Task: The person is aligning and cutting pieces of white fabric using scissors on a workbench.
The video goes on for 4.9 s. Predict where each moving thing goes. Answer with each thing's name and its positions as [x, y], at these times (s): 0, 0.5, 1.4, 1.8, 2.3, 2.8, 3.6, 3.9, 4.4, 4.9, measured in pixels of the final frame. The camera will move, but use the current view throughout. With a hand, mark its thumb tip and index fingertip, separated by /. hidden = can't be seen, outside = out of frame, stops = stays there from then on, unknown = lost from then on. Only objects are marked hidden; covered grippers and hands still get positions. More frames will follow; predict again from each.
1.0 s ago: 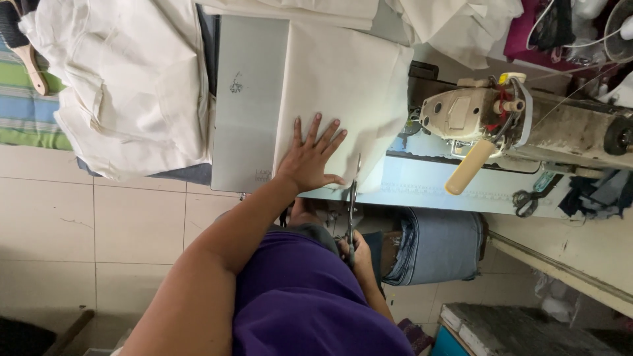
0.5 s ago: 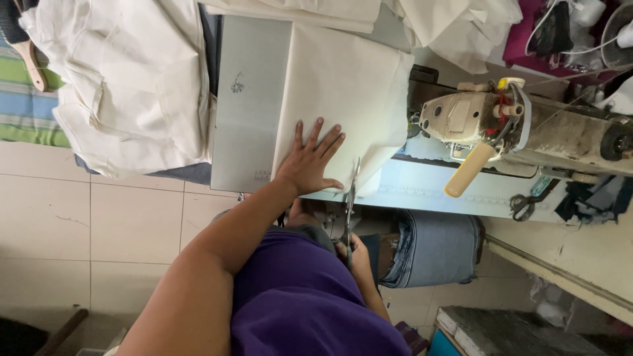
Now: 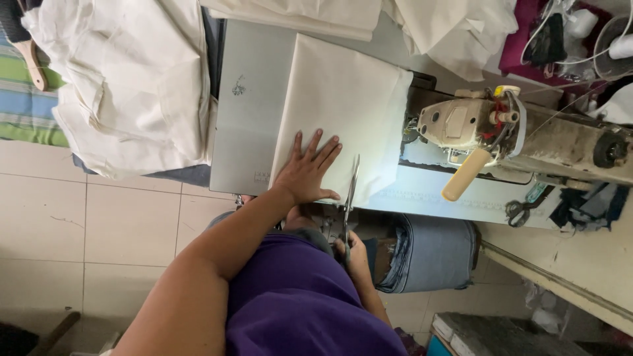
large tailor's scissors: [347, 214] [349, 203] [349, 196] [347, 189] [349, 178] [352, 162] [361, 131] [361, 141] [398, 250] [364, 233]
folded white fabric piece: [338, 119] [336, 122] [332, 134] [331, 133] [329, 139] [330, 138] [321, 138] [319, 138] [302, 130] [297, 125]
white fabric offcut strip: hidden hidden hidden hidden hidden hidden [384, 138] [384, 138] [459, 209] hidden
left hand: [341, 199]/[340, 146] [343, 167]/[338, 136] [338, 143]/[341, 113] [343, 151]/[340, 113] [338, 143]/[339, 120] [351, 127]/[351, 92] [352, 128]/[350, 91] [351, 129]/[351, 93] [283, 108]/[273, 91] [294, 161]/[311, 145]
right hand: [332, 238]/[339, 243] [330, 232]/[339, 238] [342, 228]/[338, 219] [330, 215]/[339, 223] [330, 200]/[339, 211] [334, 182]/[344, 196] [350, 147]/[351, 161] [342, 163]/[351, 175] [377, 255]/[378, 266] [346, 256]/[348, 255]

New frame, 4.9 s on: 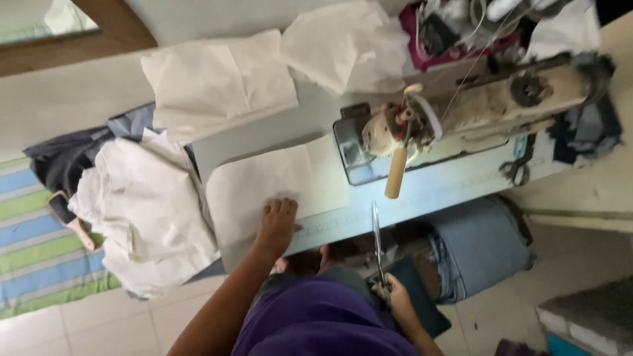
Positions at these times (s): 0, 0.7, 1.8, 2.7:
large tailor's scissors: [380, 257] [349, 264] [352, 231] [350, 233]
left hand: [285, 222]/[293, 203] [296, 207]/[293, 209] [294, 191]/[298, 172] [321, 209]/[315, 181]
right hand: [372, 285]/[375, 284] [375, 284]/[349, 278] [385, 248]/[353, 259] [368, 251]/[351, 258]

